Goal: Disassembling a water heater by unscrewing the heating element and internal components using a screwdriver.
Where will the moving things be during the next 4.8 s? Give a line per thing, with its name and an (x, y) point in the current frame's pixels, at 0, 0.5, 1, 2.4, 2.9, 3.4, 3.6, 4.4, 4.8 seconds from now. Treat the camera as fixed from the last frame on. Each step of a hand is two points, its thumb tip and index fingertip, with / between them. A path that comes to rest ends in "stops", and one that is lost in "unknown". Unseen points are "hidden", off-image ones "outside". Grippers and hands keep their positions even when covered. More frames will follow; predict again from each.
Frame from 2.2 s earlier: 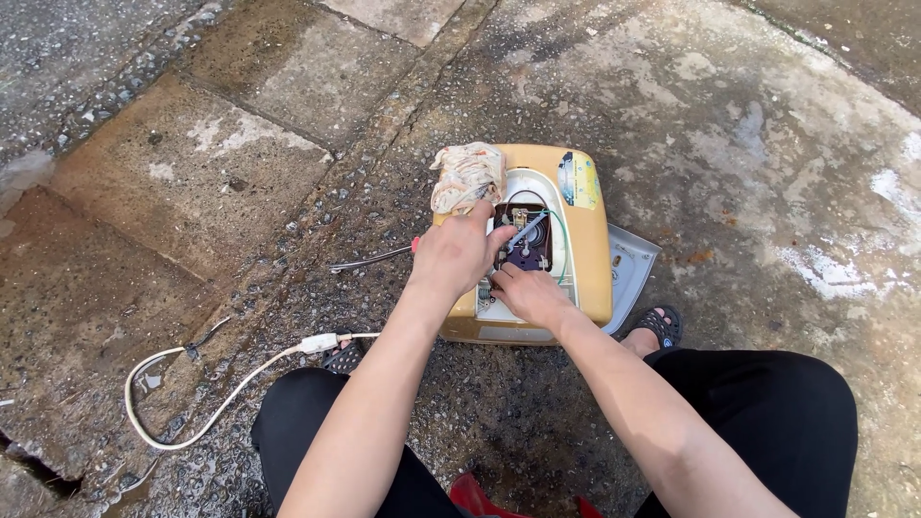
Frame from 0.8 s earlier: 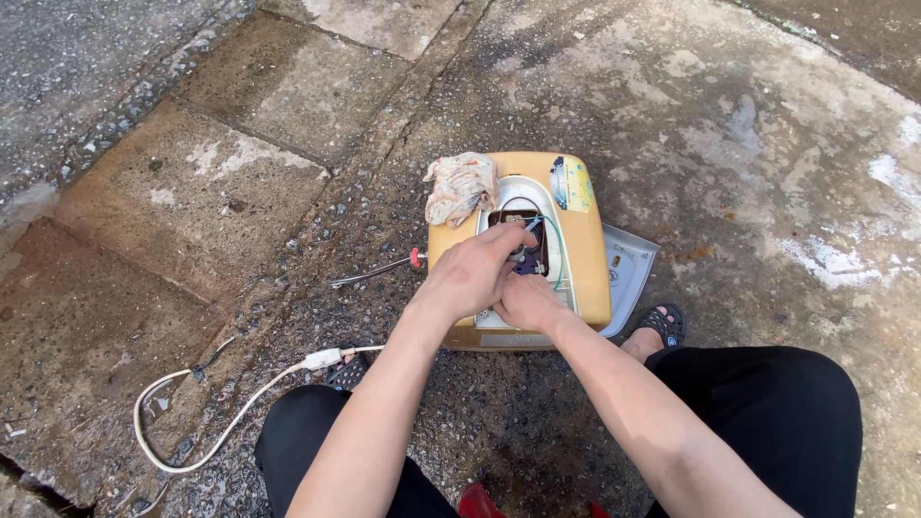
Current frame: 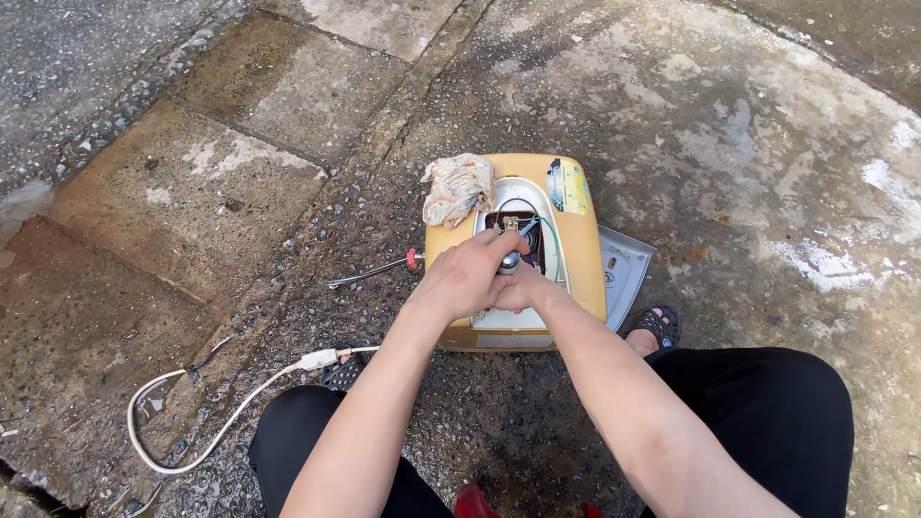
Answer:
blue and grey screwdriver: (509, 262) (514, 273) (518, 264) (497, 248) (499, 250) (499, 252) (501, 246) stops
left hand: (509, 281)/(521, 256) (524, 304)/(512, 265) (530, 285)/(534, 249) (522, 261)/(497, 237) (515, 265)/(500, 237) (508, 266)/(512, 233) (508, 263)/(509, 230) (518, 267)/(512, 237) (520, 266)/(513, 237)

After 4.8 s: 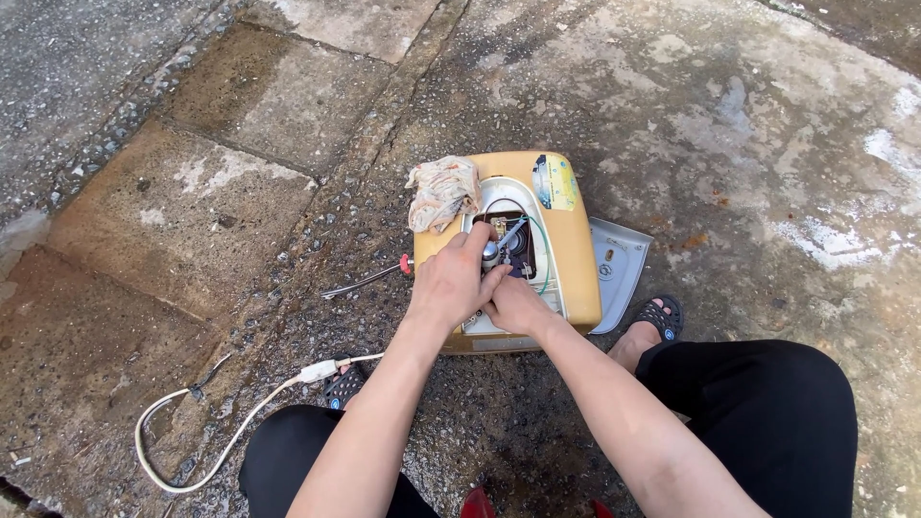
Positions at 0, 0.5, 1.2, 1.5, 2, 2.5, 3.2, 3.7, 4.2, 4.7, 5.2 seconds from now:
left hand: (500, 271)/(491, 242) (493, 277)/(490, 239) (494, 257)/(481, 239) (484, 268)/(488, 245) (496, 262)/(476, 248) (501, 272)/(501, 254) (506, 273)/(501, 258) (500, 265)/(479, 243) (500, 275)/(490, 248) (498, 278)/(506, 255) (504, 278)/(504, 257)

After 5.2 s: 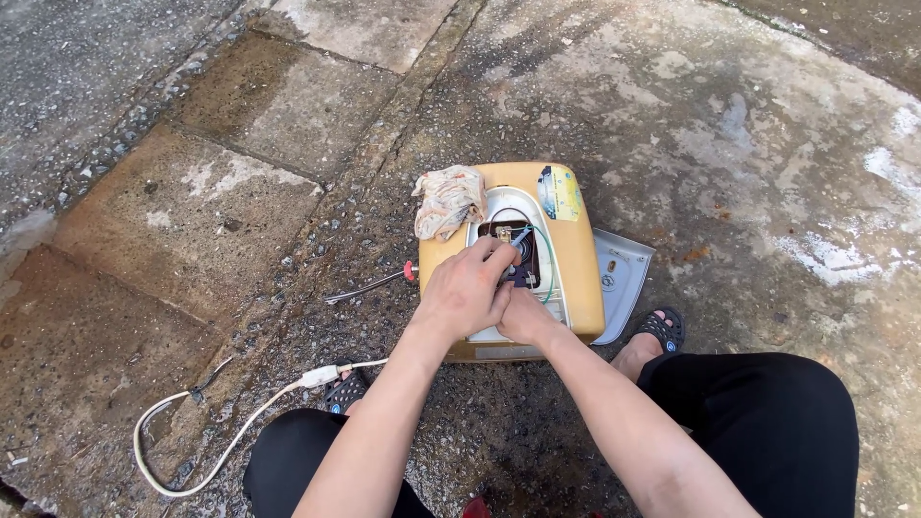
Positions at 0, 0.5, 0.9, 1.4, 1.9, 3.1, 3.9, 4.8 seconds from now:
blue and grey screwdriver: (505, 270) (493, 269) (494, 272) (515, 287) (530, 300) (507, 270) stops
left hand: (510, 286)/(511, 266) (505, 280)/(497, 257) (508, 283)/(497, 265) (519, 308)/(505, 282) (531, 321)/(535, 289) (504, 283)/(506, 263) (505, 289)/(501, 275) (495, 284)/(504, 268)
right hand: (496, 314)/(501, 315) (491, 309)/(491, 306) (492, 312)/(496, 308) (495, 317)/(500, 316) (522, 330)/(524, 328) (496, 310)/(494, 308) (496, 313)/(500, 310) (492, 310)/(493, 306)

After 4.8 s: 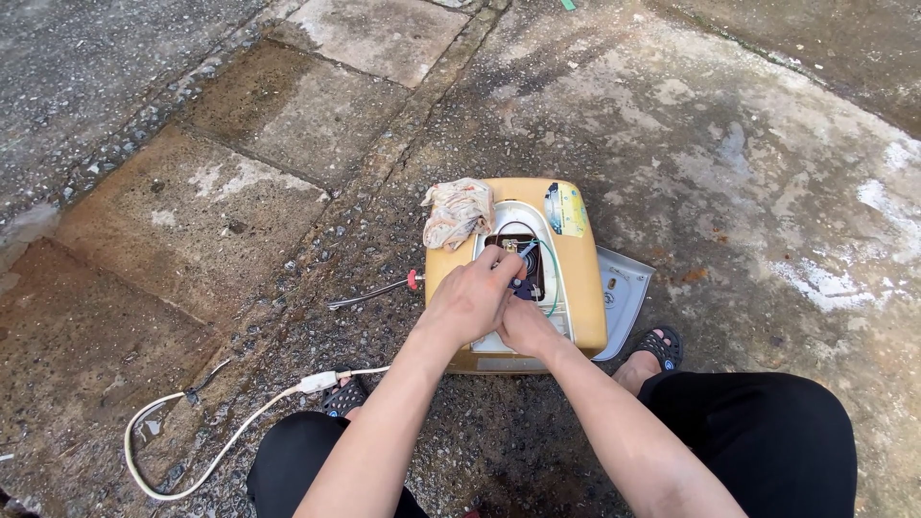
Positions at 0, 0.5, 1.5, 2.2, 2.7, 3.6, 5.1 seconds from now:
blue and grey screwdriver: (514, 282) (502, 281) (493, 282) (489, 283) (491, 281) (497, 278) (488, 282)
left hand: (504, 293)/(513, 278) (499, 301)/(502, 282) (496, 294)/(495, 279) (488, 298)/(489, 280) (501, 300)/(497, 270) (488, 292)/(499, 269) (501, 296)/(488, 274)

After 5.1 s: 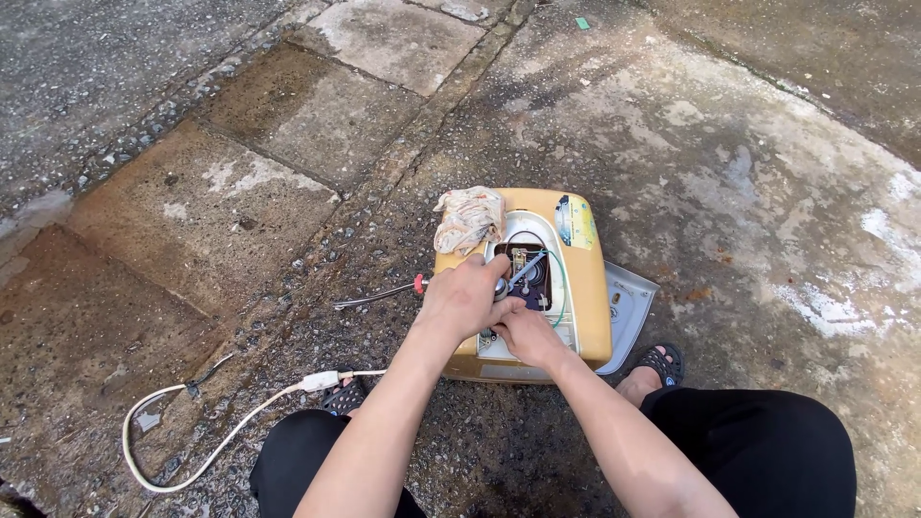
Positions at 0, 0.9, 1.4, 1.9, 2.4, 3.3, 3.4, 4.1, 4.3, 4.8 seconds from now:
blue and grey screwdriver: (499, 289) (509, 288) (504, 291) (502, 290) (498, 291) (493, 286) (491, 290) (473, 286) (464, 289) (461, 275)
left hand: (514, 303)/(501, 280) (508, 304)/(517, 277) (513, 311)/(518, 279) (515, 307)/(513, 279) (509, 306)/(508, 280) (508, 288)/(489, 269) (512, 281)/(481, 267) (482, 285)/(476, 262) (462, 268)/(457, 255) (458, 251)/(445, 239)

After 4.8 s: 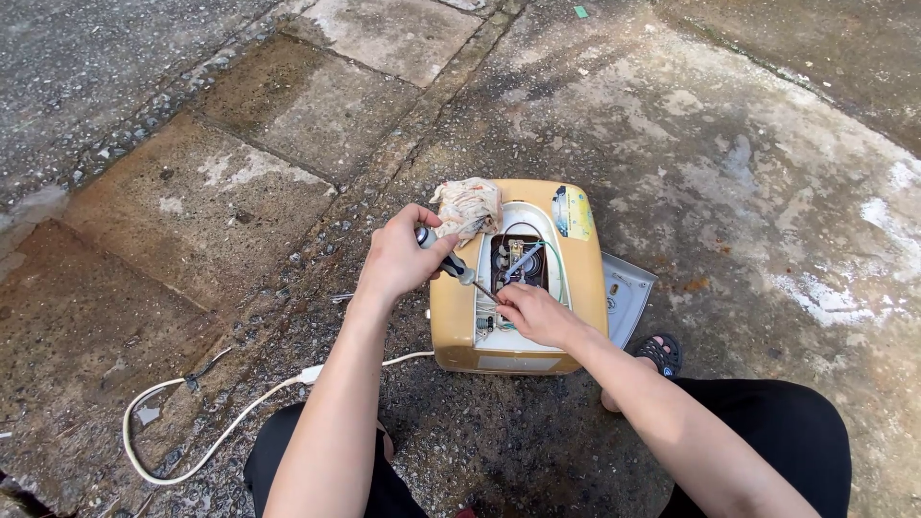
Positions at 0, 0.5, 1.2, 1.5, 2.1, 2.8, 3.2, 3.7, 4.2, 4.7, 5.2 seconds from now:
blue and grey screwdriver: (455, 266) (445, 230) (389, 222) (396, 226) (402, 229) (493, 274) (499, 284) (496, 293) (503, 285) (505, 297) (496, 291)
left hand: (450, 241)/(437, 229) (464, 213)/(467, 226) (378, 192)/(399, 207) (384, 196)/(406, 211) (394, 198)/(413, 215) (521, 285)/(511, 272) (516, 298)/(511, 265) (516, 301)/(519, 278) (514, 299)/(505, 280) (507, 303)/(519, 293) (504, 290)/(490, 280)
right hand: (500, 308)/(504, 309) (494, 308)/(501, 307) (646, 278)/(649, 279) (651, 304)/(653, 304) (622, 217)/(621, 211) (493, 321)/(497, 324) (502, 319)/(504, 326) (498, 322)/(507, 327) (480, 323)/(493, 317) (482, 298)/(493, 297) (462, 318)/(475, 307)

